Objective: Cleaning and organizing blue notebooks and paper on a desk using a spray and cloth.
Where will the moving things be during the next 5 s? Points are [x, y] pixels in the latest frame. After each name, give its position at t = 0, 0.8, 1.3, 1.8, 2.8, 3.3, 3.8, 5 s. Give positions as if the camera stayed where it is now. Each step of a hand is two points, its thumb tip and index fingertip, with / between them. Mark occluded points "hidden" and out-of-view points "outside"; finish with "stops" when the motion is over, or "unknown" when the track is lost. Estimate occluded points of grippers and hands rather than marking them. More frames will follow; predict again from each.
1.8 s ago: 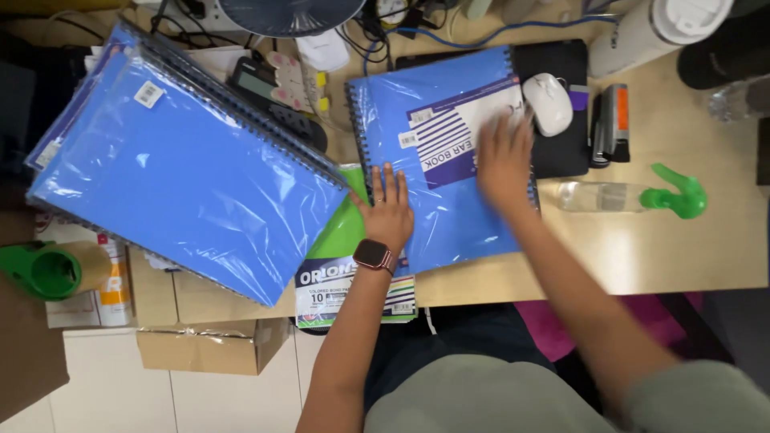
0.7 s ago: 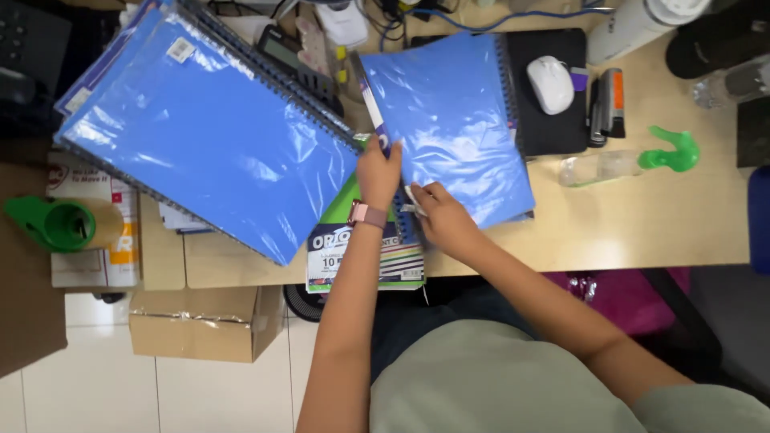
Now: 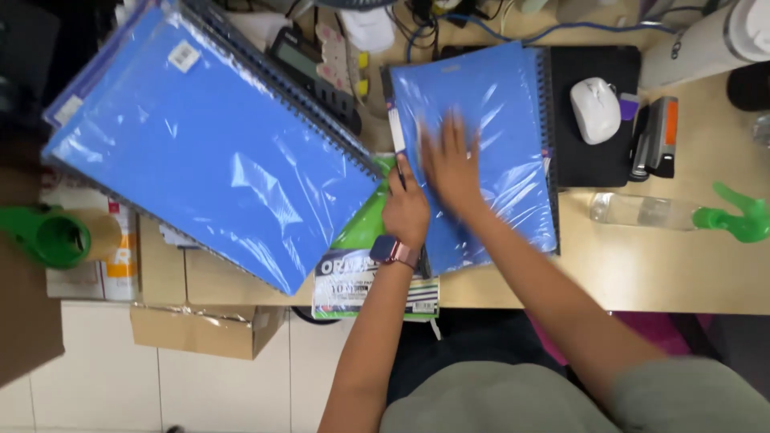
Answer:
blue spiral clear book in plastic wrap: [469, 156] [461, 158] [443, 171] [210, 182] [212, 136] stops
crumpled white cloth: [450, 142] [500, 190] [518, 192] [322, 227] [481, 167] [434, 81] [472, 48] [536, 176]
left hand: [414, 188]/[397, 157] [408, 191]/[392, 156] [384, 208]/[362, 175] [177, 245]/[128, 231] [425, 187]/[418, 160] [420, 195]/[414, 164] [421, 188]/[416, 158] [534, 169]/[537, 162]
right hand: [425, 153]/[426, 122] [489, 208]/[504, 174] [511, 202]/[522, 181] [326, 249]/[312, 225] [491, 183]/[485, 169] [428, 109]/[422, 79] [459, 80]/[447, 53] [626, 223]/[631, 220]

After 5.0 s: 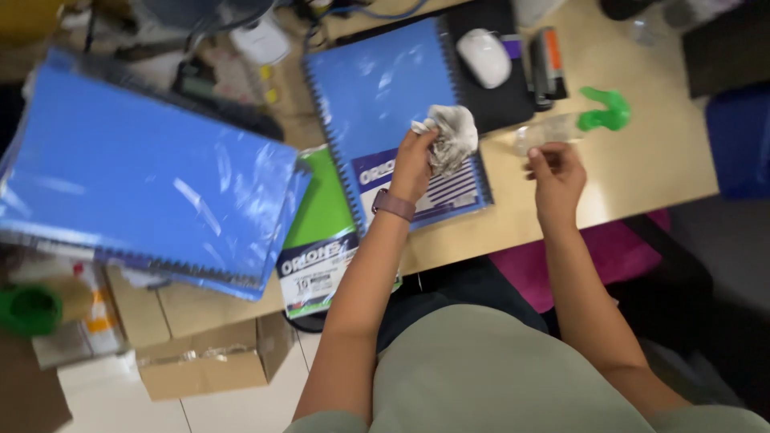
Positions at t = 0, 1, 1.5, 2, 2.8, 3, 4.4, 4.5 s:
crumpled white cloth: [448, 136] [523, 49] [536, 61] [487, 98] [362, 123] [362, 123] [419, 98] [408, 104]
clear spray bottle with green trigger: [568, 126] [546, 122] [550, 121] [561, 156] [538, 150] stops
left hand: [439, 129]/[442, 123] [506, 36]/[516, 21] [533, 42]/[542, 37] [480, 101]/[487, 80] [367, 157]/[350, 125] [353, 172]/[340, 144] [342, 175]/[335, 140] [342, 176]/[339, 139]
right hand: [532, 153]/[538, 149] [527, 105]/[548, 86] [527, 106]/[556, 81] [542, 167]/[570, 169] [400, 127]/[389, 112] [383, 140]/[376, 112] [428, 131]/[404, 108] [403, 136]/[394, 110]

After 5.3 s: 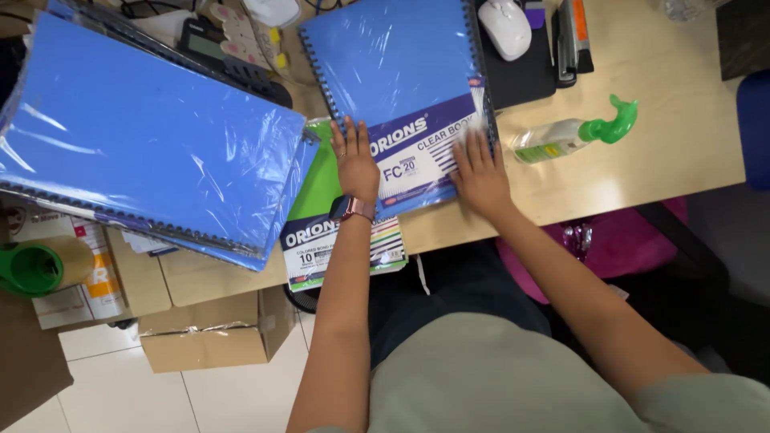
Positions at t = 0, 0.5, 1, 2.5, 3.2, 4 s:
blue spiral clear book in plastic wrap: [397, 99] [397, 99] [393, 111] [406, 86] [406, 86] [430, 115]
crumpled white cloth: [472, 132] [392, 175] [412, 137] outside [460, 2] [490, 127]
left hand: [361, 160]/[362, 124] [366, 156]/[355, 129] [398, 124]/[381, 112] [423, 192]/[409, 171] [420, 197]/[405, 176] [414, 194]/[411, 187]
right hand: [452, 173]/[457, 142] [391, 207]/[381, 178] [412, 130]/[409, 133] [367, 34]/[359, 10] [444, 40]/[449, 9] [477, 137]/[494, 109]

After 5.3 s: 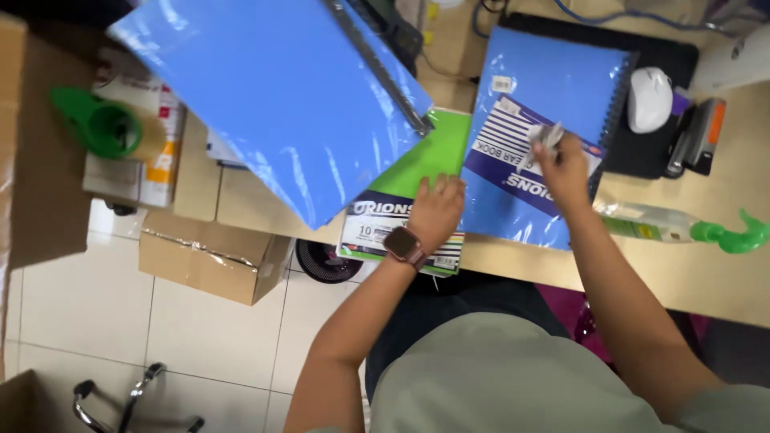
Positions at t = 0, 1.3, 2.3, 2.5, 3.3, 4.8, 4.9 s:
blue spiral clear book in plastic wrap: [544, 138] [544, 138] [539, 96] [564, 93] [519, 110] [504, 105] [463, 97]
crumpled white cloth: [545, 141] [605, 15] [606, 162] [659, 146] [497, 63] [567, 205] [567, 205]
left hand: [447, 196]/[446, 183] [496, 165]/[488, 124] [502, 170]/[492, 121] [516, 164]/[498, 123] [452, 155]/[448, 114] [443, 167]/[426, 134] [420, 172]/[397, 141]
right hand: [533, 152]/[542, 148] [541, 65]/[573, 27] [571, 182]/[600, 162] [604, 165]/[627, 146] [477, 105]/[474, 71] [561, 162]/[609, 138] [539, 151]/[579, 122]

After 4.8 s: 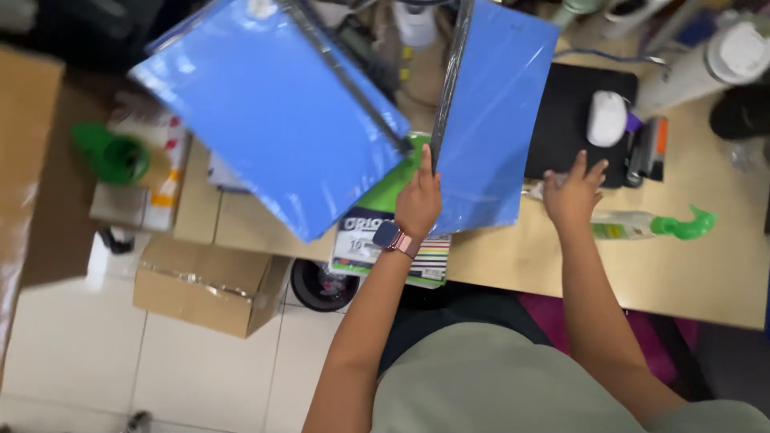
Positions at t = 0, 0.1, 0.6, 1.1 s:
blue spiral clear book in plastic wrap: [491, 118] [456, 108] [279, 122] [281, 116]
left hand: [438, 177]/[422, 147] [417, 181]/[396, 152] [257, 188]/[223, 182] [273, 181]/[244, 181]
right hand: [546, 174]/[587, 151] [526, 161]/[558, 135] [356, 132]/[366, 93] [351, 126]/[375, 86]

